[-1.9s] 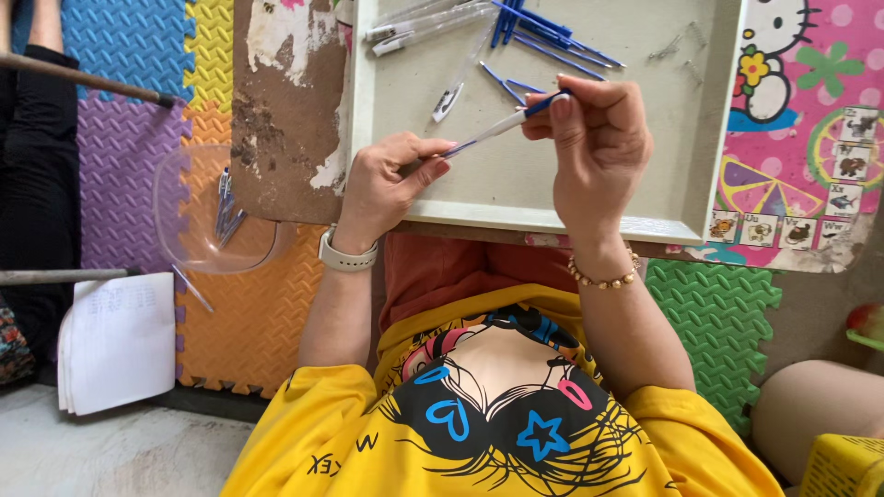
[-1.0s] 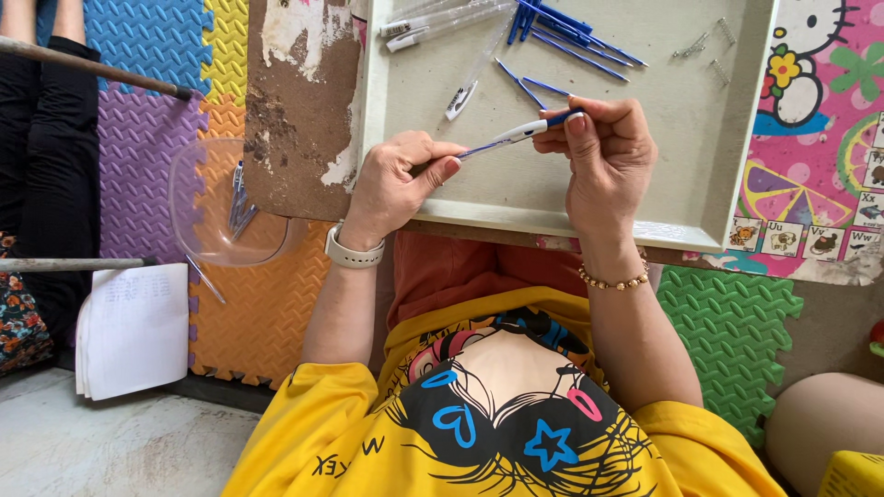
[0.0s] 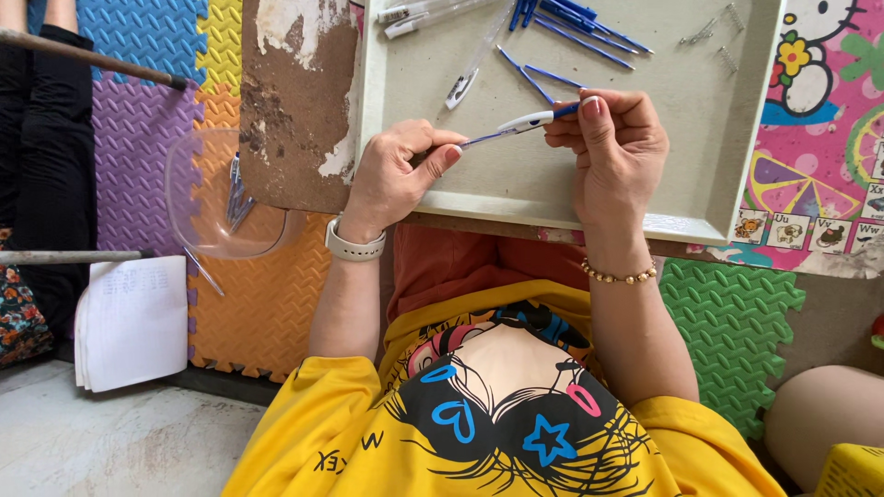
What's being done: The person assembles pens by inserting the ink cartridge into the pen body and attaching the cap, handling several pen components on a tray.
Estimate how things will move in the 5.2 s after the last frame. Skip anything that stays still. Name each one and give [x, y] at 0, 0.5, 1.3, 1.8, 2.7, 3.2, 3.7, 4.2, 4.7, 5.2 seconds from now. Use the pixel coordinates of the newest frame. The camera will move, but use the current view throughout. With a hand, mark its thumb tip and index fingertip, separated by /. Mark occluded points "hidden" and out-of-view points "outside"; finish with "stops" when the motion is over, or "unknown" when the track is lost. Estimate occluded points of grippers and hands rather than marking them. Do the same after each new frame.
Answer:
clear pen with white clip and blue end: [497, 134] [493, 138] [494, 138] [500, 131] [162, 176] hidden hidden hidden hidden hidden
clear pen barrel with white clip: [479, 58] [479, 58] [479, 58] [479, 58] [479, 58] [479, 58] [479, 58] [479, 17] [458, 115] [469, 106]
blue ink refill: [564, 80] [564, 80] [564, 80] [564, 80] [564, 80] [564, 80] [564, 80] [564, 80] [564, 80] [587, 74]
left hand: [460, 150]/[467, 144] [462, 153]/[470, 149] [464, 154]/[473, 144] [469, 149]/[476, 139] [185, 214]/[201, 199] [173, 195]/[164, 180] [451, 42]/[429, 41] [461, 89]/[468, 49] [466, 120]/[457, 88] [473, 119]/[476, 98]
right hand: [592, 100]/[588, 102] [563, 116]/[559, 103] [575, 115]/[565, 116] [582, 105]/[565, 101] [554, 115]/[546, 119] [552, 117]/[544, 119] [551, 119]/[542, 122] [590, 109]/[574, 110] [623, 88]/[626, 76] [617, 108]/[607, 67]

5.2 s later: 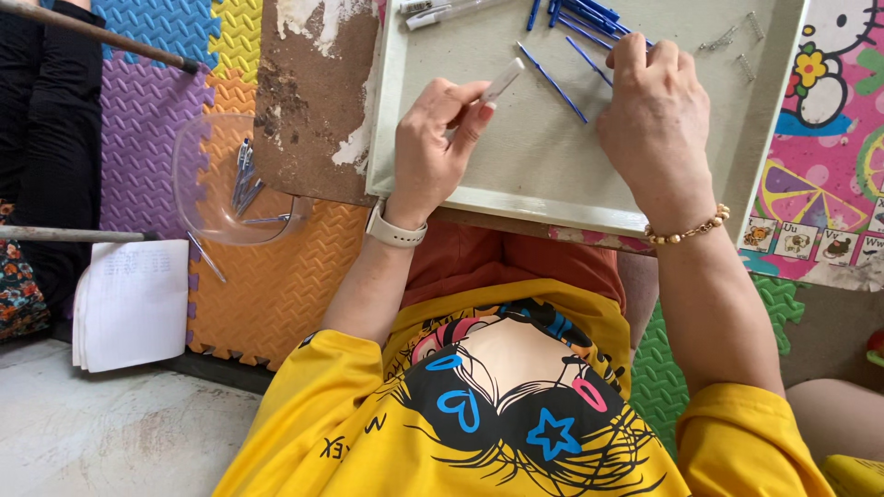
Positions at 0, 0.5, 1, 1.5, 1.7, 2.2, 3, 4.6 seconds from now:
clear pen barrel with white clip: [483, 99] [491, 108] [496, 126] [482, 127] [480, 125] [483, 124] [486, 128] [477, 119]
blue ink refill: [602, 75] [758, 87] [718, 80] [580, 132] [572, 132] [577, 131] [617, 127] hidden
left hand: [487, 113]/[491, 92] [498, 114]/[504, 101] [507, 127]/[517, 112] [497, 127]/[512, 114] [494, 128]/[510, 114] [495, 128]/[510, 112] [499, 132]/[513, 113] [486, 125]/[501, 112]
right hand: [628, 111]/[621, 69] [725, 64]/[717, 74] [663, 88]/[666, 88] [562, 101]/[568, 106] [552, 102]/[560, 108] [557, 103]/[560, 103] [571, 99]/[569, 101] [589, 12]/[570, 23]

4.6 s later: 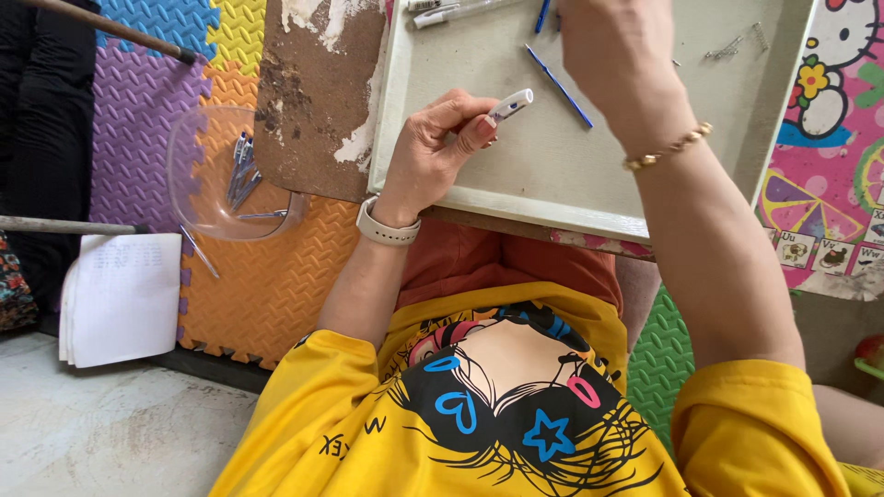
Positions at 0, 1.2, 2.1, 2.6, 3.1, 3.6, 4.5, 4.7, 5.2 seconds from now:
clear pen barrel with white clip: [483, 119] [486, 120] [498, 131] [501, 132] [507, 132] [516, 126] [481, 114] [221, 137] hidden
blue pen cap: hidden [558, 97] [572, 121] [569, 121] [571, 117] [585, 110] [541, 89] hidden hidden
left hand: [492, 125]/[507, 113] [495, 127]/[508, 110] [511, 135]/[525, 118] [513, 134]/[524, 119] [520, 137]/[531, 120] [514, 132]/[526, 119] [463, 127]/[474, 105] [225, 145]/[221, 130] unknown
right hand: [594, 16]/[575, 26] [579, 86]/[578, 90] [594, 110]/[589, 123] [587, 104]/[583, 124] [575, 106]/[570, 126] [593, 105]/[585, 108] [596, 108]/[586, 106] [573, 112]/[571, 115] [569, 115]/[565, 119]

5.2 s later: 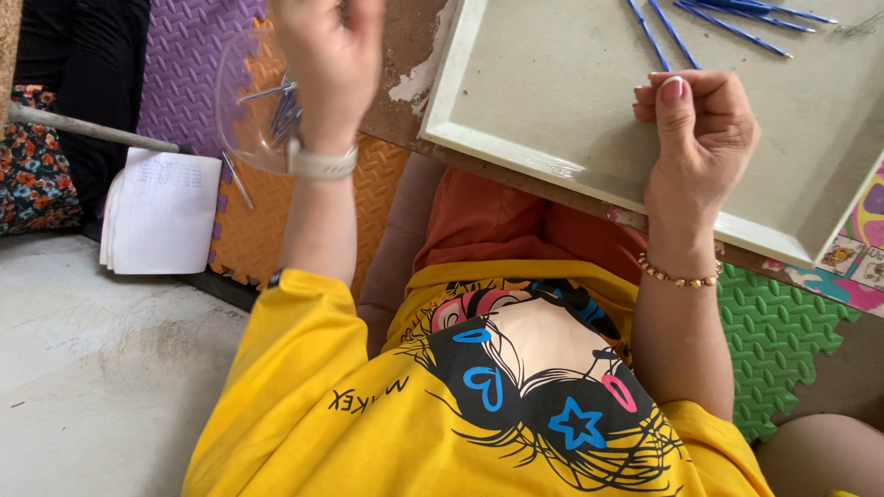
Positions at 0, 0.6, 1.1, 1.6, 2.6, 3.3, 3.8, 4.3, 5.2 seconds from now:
clear pen barrel with white clip: hidden outside [554, 65] [577, 53] [585, 67] [581, 65] [575, 59] [578, 59] [577, 66]
blue ink refill: [649, 34] [649, 34] [649, 34] [649, 34] [649, 34] [649, 34] [660, 56] [698, 36] [698, 36]
blue ink refill: [675, 37] [675, 37] [675, 37] [675, 37] [675, 37] [675, 37] [675, 37] [683, 42] [746, 59]
right hand: [672, 80]/[662, 85] [661, 86]/[649, 91] outside outside [660, 74]/[663, 67] [717, 81]/[713, 59] [697, 83]/[699, 13] [711, 83]/[723, 22] [691, 51]/[683, 47]

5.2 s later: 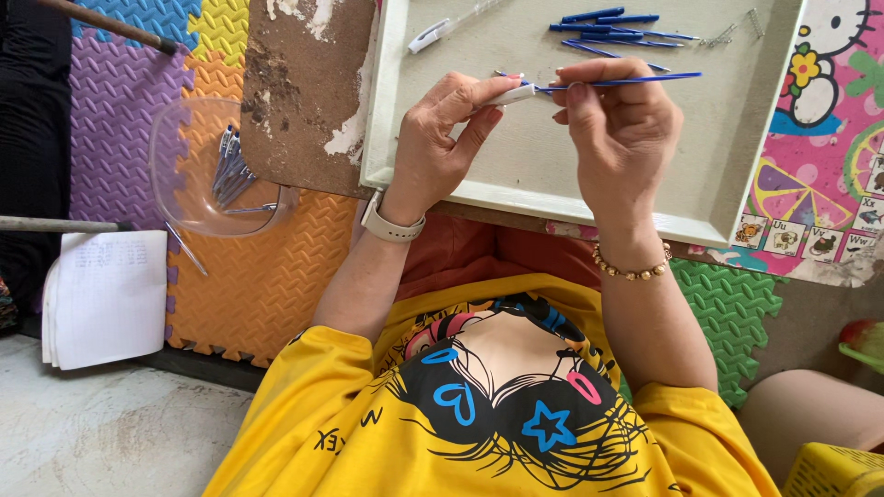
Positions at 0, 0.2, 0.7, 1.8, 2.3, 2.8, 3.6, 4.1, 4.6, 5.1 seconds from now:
clear pen barrel with white clip: [483, 104] [485, 105] [473, 100] [476, 104] [480, 103] [486, 111] [517, 95] [514, 98] [324, 91] [274, 154]
blue ink refill: [619, 83] [559, 82] hidden hidden hidden hidden hidden hidden hidden hidden
blue pen cap: hidden hidden hidden [563, 70] [560, 96] [566, 87] [585, 76] [582, 78] hidden hidden
left hand: [498, 109]/[515, 81] [498, 111]/[516, 82] [489, 106]/[503, 78] [497, 109]/[513, 81] [500, 109]/[517, 80] [503, 115]/[522, 86] [507, 106]/[519, 84] [507, 109]/[521, 86] [320, 113]/[314, 86] [167, 121]/[152, 99]
right hand: [575, 81]/[569, 78] [516, 106]/[539, 37] [717, 65]/[715, 18] [559, 96]/[560, 76] [582, 95]/[561, 78] [587, 81]/[593, 65] [592, 76]/[586, 69] [588, 80]/[580, 75] [593, 78]/[579, 80] [621, 84]/[605, 84]

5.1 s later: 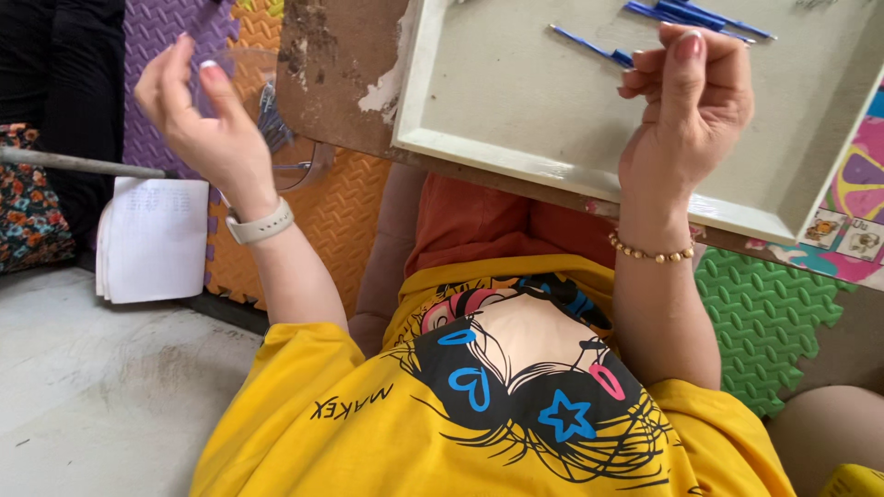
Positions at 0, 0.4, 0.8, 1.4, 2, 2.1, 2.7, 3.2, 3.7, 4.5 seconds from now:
clear pen barrel with white clip: [309, 110] [277, 150] stops
clear pen barrel with white clip: outside outside outside outside outside outside [556, 48] [501, 22] [318, 9] [552, 61]
blue ink refill: [590, 47] [607, 48] [626, 58] [690, 95] [769, 66] [822, 35] outside [705, 19] [459, 80] [691, 51]
blue pen cap: [628, 61] [658, 25] stops
small metal spring: hidden hidden hidden hidden hidden hidden hidden hidden [437, 97] [617, 47]
left hand: [203, 68]/[190, 44] [571, 53]/[561, 30] [582, 61]/[567, 42] outside [524, 34]/outside [527, 42]/[548, 9] [562, 64]/[575, 26] [520, 38]/[523, 4] [335, 20]/outside [563, 79]/[582, 44]
right hand: [694, 43]/[674, 44] [845, 99]/[818, 95] [664, 104]/[669, 85] [698, 88]/[694, 88] [762, 80]/[753, 61] [828, 58]/[814, 36] outside [655, 31]/[651, 27] [446, 108]/[459, 91] [632, 40]/[639, 38]

